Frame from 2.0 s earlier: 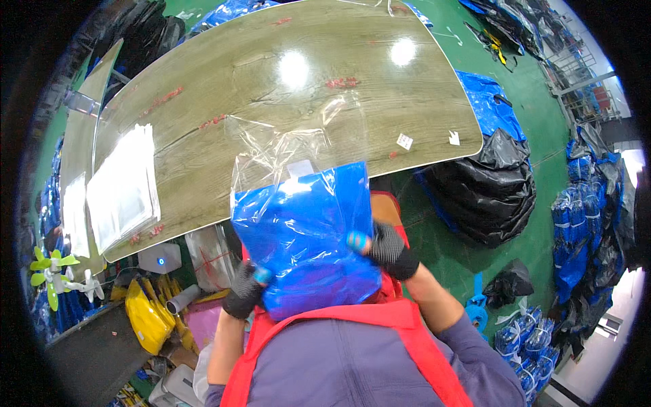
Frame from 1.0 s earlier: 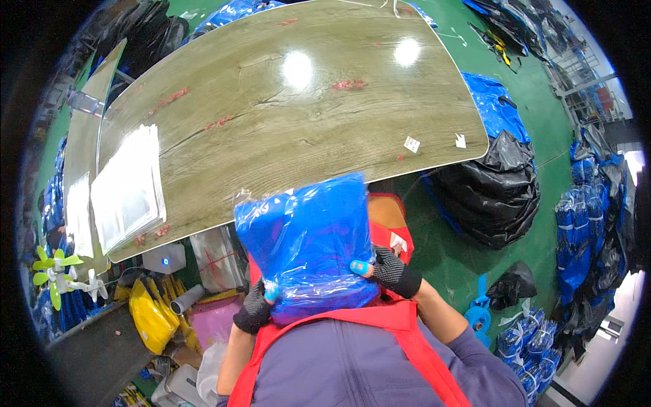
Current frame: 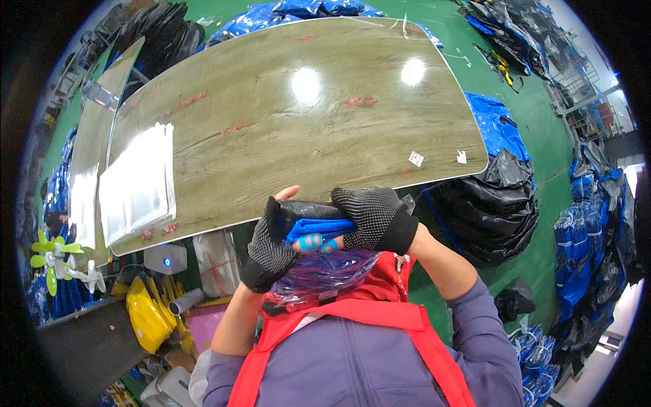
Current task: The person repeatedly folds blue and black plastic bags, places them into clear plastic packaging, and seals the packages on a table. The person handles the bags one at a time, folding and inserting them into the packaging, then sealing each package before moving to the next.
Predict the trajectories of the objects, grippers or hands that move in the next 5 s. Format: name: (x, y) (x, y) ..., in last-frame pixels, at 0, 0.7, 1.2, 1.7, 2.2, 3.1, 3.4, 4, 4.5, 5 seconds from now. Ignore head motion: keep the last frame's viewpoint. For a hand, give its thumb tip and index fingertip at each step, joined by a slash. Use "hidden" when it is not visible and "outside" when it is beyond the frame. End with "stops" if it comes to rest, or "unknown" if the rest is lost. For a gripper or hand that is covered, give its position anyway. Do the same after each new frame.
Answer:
folded blue and black bag: (317, 239) (311, 237) (308, 241) (325, 229) (322, 237) (320, 225) (327, 224) (319, 225) (314, 223) (305, 247)
clear plastic packaging sleeve: (318, 267) (312, 247) (306, 235) (324, 213) (320, 226) (320, 214) (328, 213) (320, 214) (314, 217) (304, 243)
thin adhesive backing strip: hidden hidden hidden hidden hidden (278, 130) (320, 90) (359, 106) (384, 117) (384, 117)
left hand: (310, 225)/(299, 201) (256, 220)/(256, 215) (248, 158)/(250, 160) (262, 166)/(275, 157) (265, 170)/(276, 178) (268, 135)/(272, 130) (267, 129)/(281, 131) (240, 135)/(255, 132) (233, 184)/(247, 181) (264, 179)/(261, 157)
right hand: (326, 248)/(332, 200) (351, 190)/(353, 187) (342, 158)/(345, 157) (340, 130)/(313, 128) (345, 154)/(346, 156) (278, 134)/(279, 122) (338, 60)/(339, 55) (446, 52)/(442, 53) (386, 183)/(372, 161) (326, 212)/(323, 175)

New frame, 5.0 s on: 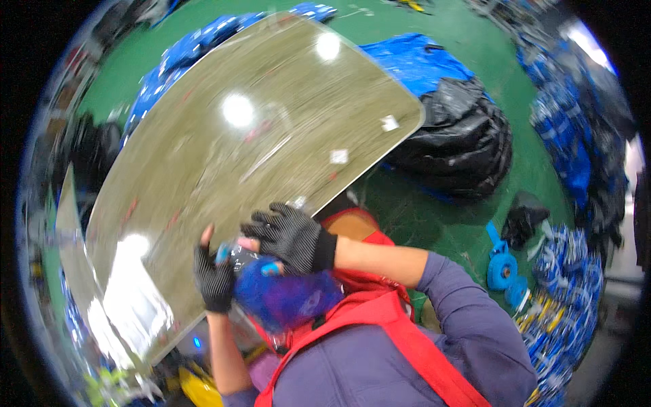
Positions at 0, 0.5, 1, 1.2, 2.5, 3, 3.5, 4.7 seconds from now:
folded blue and black bag: (283, 290) (163, 130) (176, 42) (170, 36) hidden hidden hidden hidden
clear plastic packaging sleeve: (281, 287) (159, 129) (176, 42) (170, 34) hidden hidden hidden hidden
large blue and black bag with handles: (442, 100) (447, 87) (437, 78) (407, 23) (262, 229) (231, 219) (226, 213) (252, 206)
left hand: (215, 256)/(202, 237) (116, 196)/(135, 171) (225, 232)/(224, 221) (217, 230)/(224, 221) (157, 256)/(146, 250) (274, 169)/(272, 151) (279, 191)/(270, 161) (310, 194)/(303, 163)
right hand: (275, 262)/(252, 233) (409, 112)/(424, 99) (424, 88)/(431, 86) (430, 34)/(433, 36) (393, 102)/(388, 104) (301, 99)/(309, 87) (299, 146)/(297, 133) (429, 156)/(439, 152)

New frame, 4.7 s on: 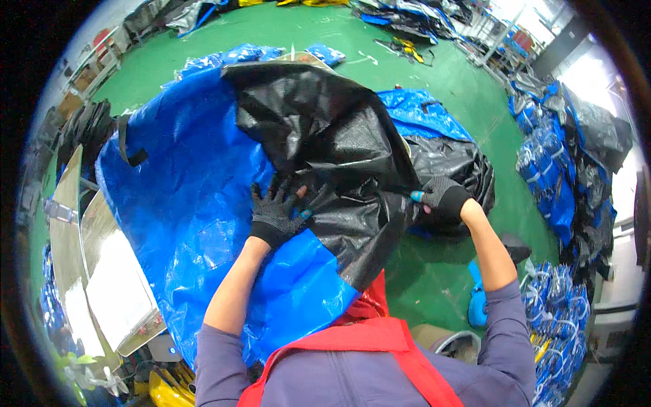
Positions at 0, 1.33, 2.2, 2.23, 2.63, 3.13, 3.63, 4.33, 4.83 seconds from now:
large blue and black bag with handles: (264, 203) (248, 268) (270, 230) (270, 227) (282, 210) (260, 213) (278, 211) (268, 225) (262, 219)
left hand: (307, 215)/(304, 187) (198, 399)/(200, 400) (306, 274)/(315, 256) (278, 256)/(286, 237) (157, 181)/(166, 182) (144, 214)/(125, 206) (322, 211)/(321, 177) (372, 230)/(381, 207) (147, 255)/(148, 252)
right hand: (411, 185)/(420, 184) (340, 149)/(335, 130) (272, 157)/(275, 129) (273, 160)/(274, 133) (394, 155)/(413, 162) (384, 141)/(399, 151) (403, 166)/(414, 171) (313, 130)/(313, 104) (347, 156)/(346, 123)

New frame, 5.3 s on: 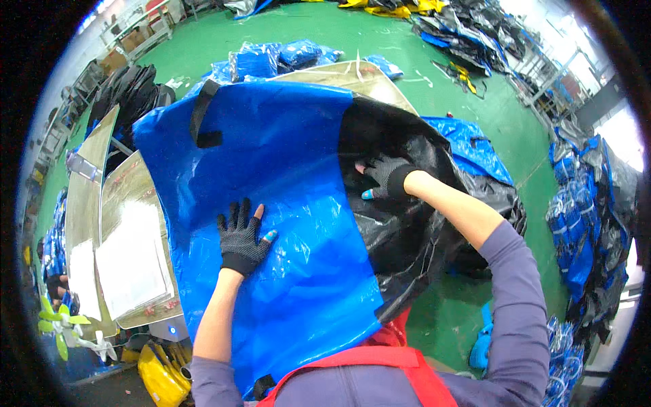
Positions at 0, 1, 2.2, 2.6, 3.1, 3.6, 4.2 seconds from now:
large blue and black bag with handles: (305, 219) (303, 246) (316, 248) (311, 251) (303, 237) (303, 254) (320, 248)
left hand: (271, 232)/(258, 203) (208, 175)/(208, 149) (230, 227)/(225, 213) (216, 223)/(197, 216) (309, 196)/(303, 161) (209, 229)/(192, 221) (360, 247)/(373, 218)
right hand: (361, 193)/(356, 167) (372, 228)/(357, 219) (341, 195)/(348, 189) (363, 194)/(362, 160) (383, 144)/(389, 119) (356, 181)/(354, 142) (397, 235)/(385, 220)

